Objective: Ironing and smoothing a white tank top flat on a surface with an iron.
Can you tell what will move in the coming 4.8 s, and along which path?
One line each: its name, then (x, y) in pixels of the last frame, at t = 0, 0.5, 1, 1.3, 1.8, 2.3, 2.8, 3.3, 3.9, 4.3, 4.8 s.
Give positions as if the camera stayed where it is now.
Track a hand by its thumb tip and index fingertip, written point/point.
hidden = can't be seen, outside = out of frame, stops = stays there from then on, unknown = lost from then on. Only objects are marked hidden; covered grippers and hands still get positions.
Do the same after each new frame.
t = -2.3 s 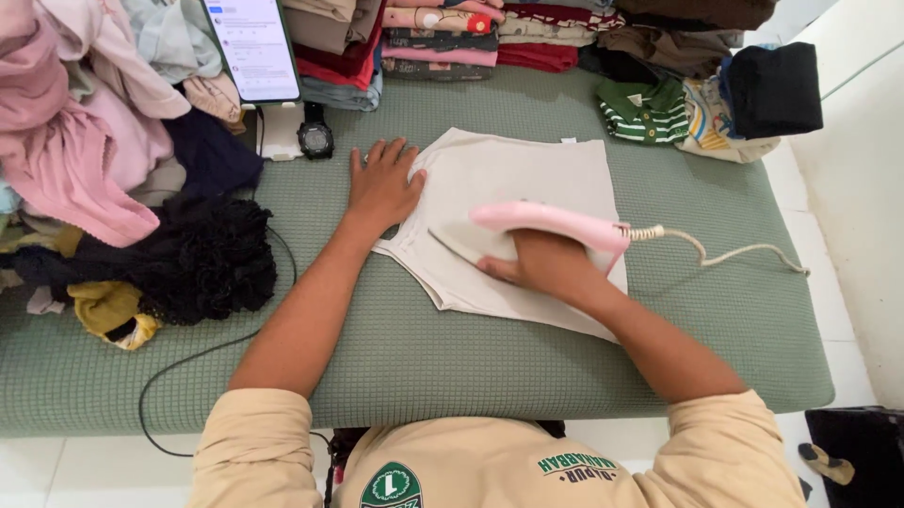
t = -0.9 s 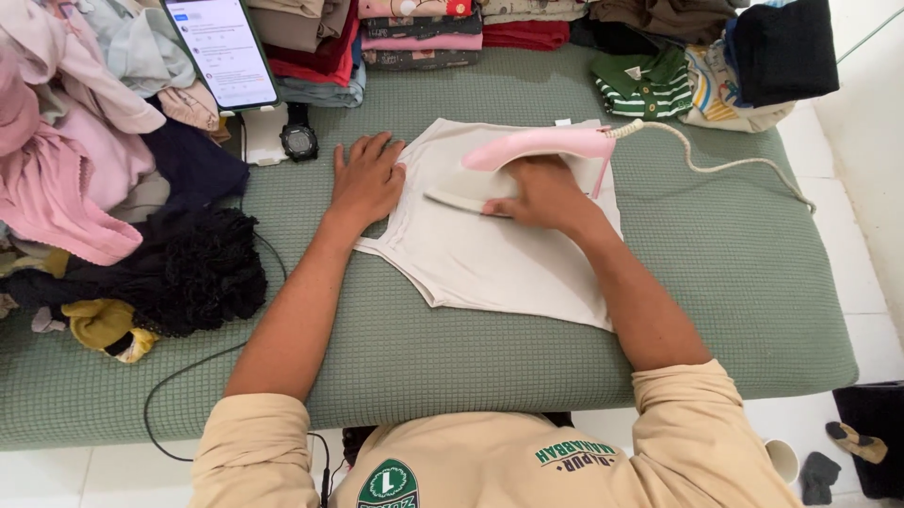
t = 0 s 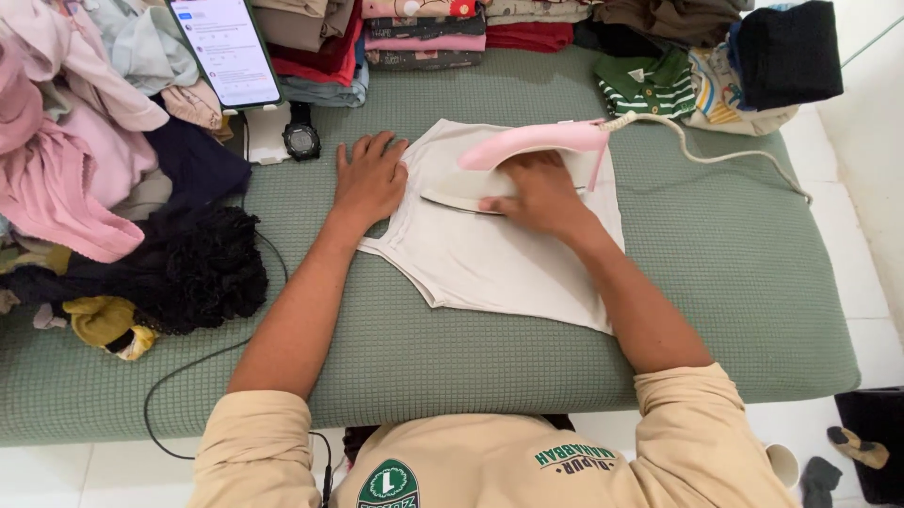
pink and white iron: (523, 159) (624, 137) (524, 163) (590, 139) (563, 164) (595, 145) (554, 166) (609, 138) (534, 175) (535, 128) (548, 193)
right hand: (485, 204)/(499, 161) (568, 162)/(595, 125) (489, 209)/(496, 161) (538, 170)/(563, 133) (519, 200)/(538, 162) (552, 179)/(569, 136) (514, 204)/(526, 165) (560, 166)/(583, 128) (493, 213)/(506, 173) (495, 164)/(512, 121) (506, 229)/(521, 185)

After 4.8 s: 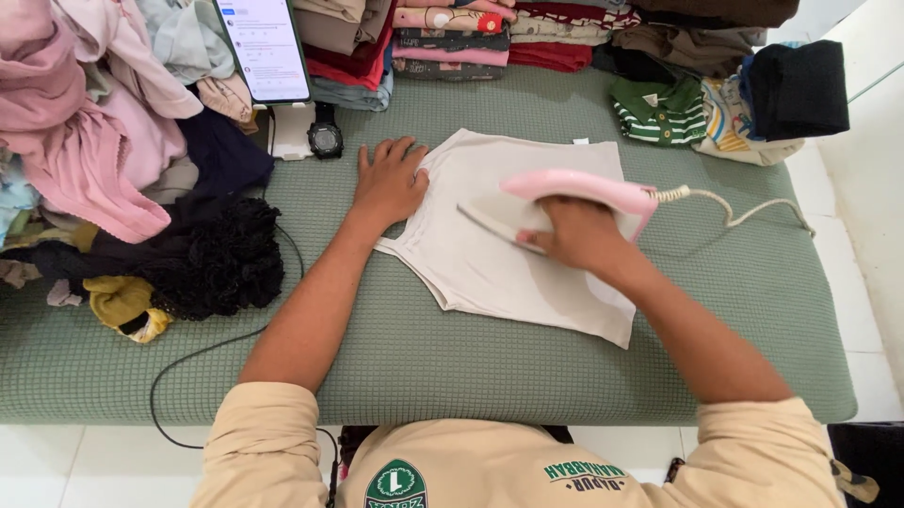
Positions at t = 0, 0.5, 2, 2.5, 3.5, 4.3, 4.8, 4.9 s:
pink and white iron: (565, 207) (549, 157) (588, 144) (619, 155) (636, 143) (641, 151) (642, 204) (640, 194)
left hand: (422, 176)/(422, 148) (423, 175)/(424, 147) (411, 171)/(433, 148) (418, 179)/(436, 161) stops
right hand: (522, 239)/(539, 198) (509, 192)/(526, 151) (541, 162)/(579, 124) (565, 165)/(612, 134) (584, 152)/(626, 122) (587, 165)/(631, 126) (583, 220)/(619, 177) (581, 210)/(616, 169)

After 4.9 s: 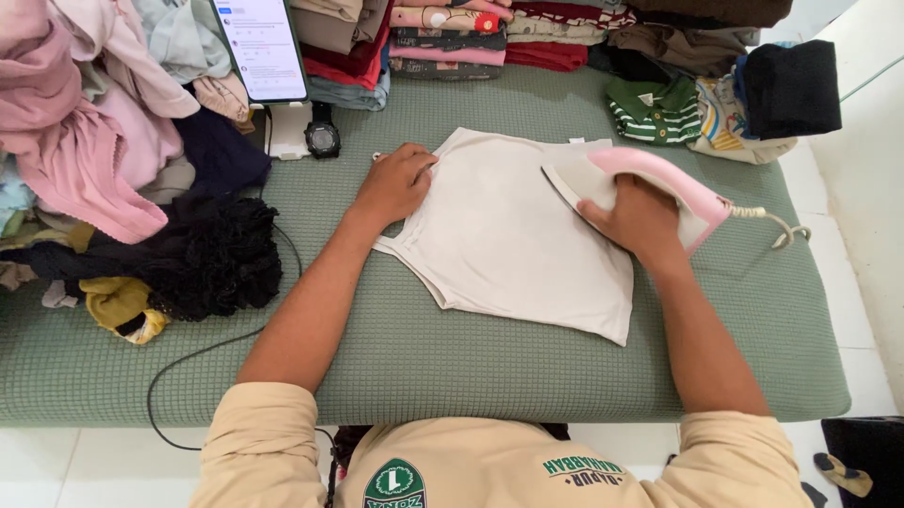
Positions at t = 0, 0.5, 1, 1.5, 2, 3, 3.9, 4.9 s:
pink and white iron: (638, 192) (609, 181) (566, 139) (535, 132) (555, 165) (593, 170) (635, 156) (630, 161)
left hand: (426, 175)/(434, 161) (427, 176)/(433, 157) (427, 174)/(433, 152) (425, 174)/(428, 148) (427, 174)/(431, 156) (427, 174)/(431, 156) (419, 156)/(428, 116) (439, 188)/(447, 165)
right hand: (580, 207)/(614, 166) (555, 207)/(581, 164) (521, 166)/(547, 130) (490, 159)/(516, 121) (509, 196)/(527, 151) (538, 200)/(566, 157) (577, 166)/(621, 130) (574, 174)/(608, 137)

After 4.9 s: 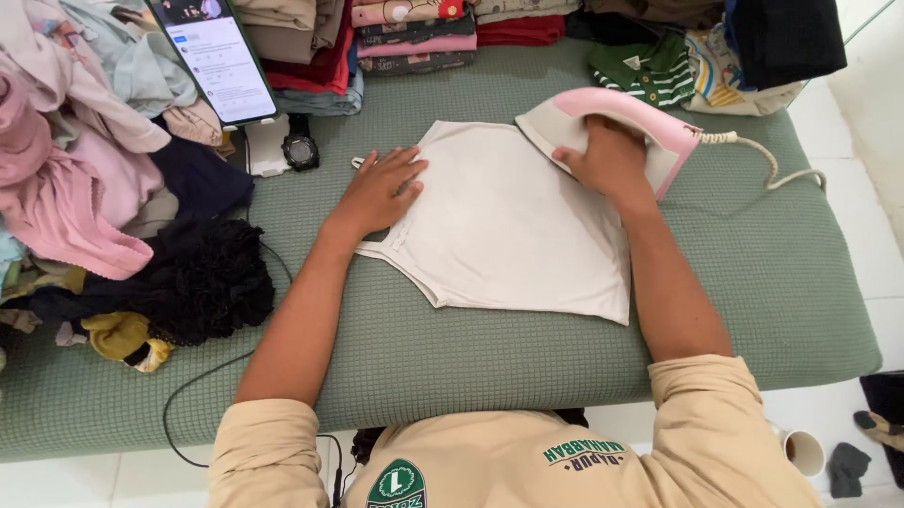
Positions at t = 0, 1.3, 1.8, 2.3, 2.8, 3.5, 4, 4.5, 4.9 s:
pink and white iron: (610, 134) (657, 166) (573, 148) (537, 123) (638, 143) (577, 125) (585, 174) (569, 160) (524, 123)
left hand: (420, 187)/(426, 163) (420, 190)/(426, 166) (419, 191)/(406, 149) stops
right hand: (554, 156)/(585, 113) (600, 189)/(633, 145) (527, 177)/(549, 141) (494, 160)/(516, 119) (585, 173)/(607, 128) (529, 154)/(555, 114) (534, 208)/(560, 168) (521, 196)/(540, 153) (478, 158)/(496, 114)

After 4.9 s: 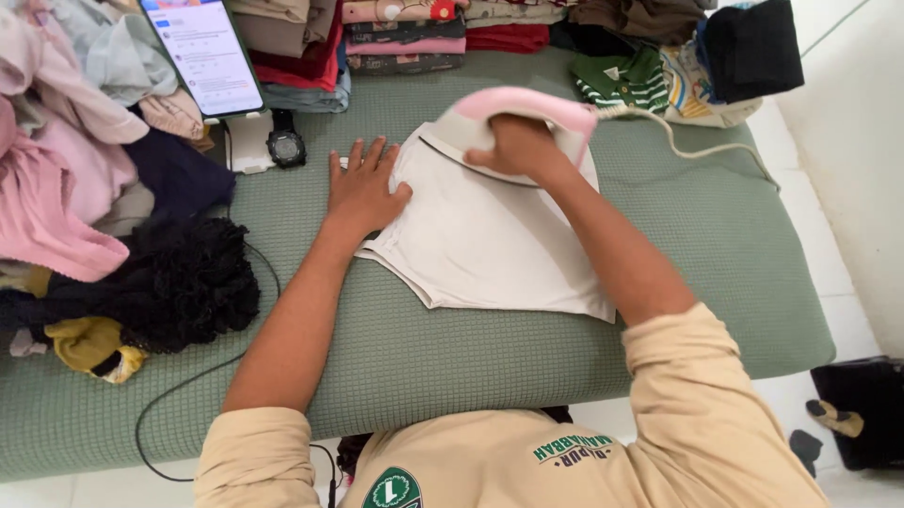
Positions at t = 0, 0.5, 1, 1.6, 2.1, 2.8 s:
pink and white iron: (514, 127) (559, 175) (599, 136) (618, 160) (611, 201) (589, 148)
right hand: (467, 160)/(485, 117) (509, 207)/(531, 165) (546, 159)/(580, 122) (560, 177)/(595, 142) (551, 218)/(581, 175) (533, 175)/(561, 136)

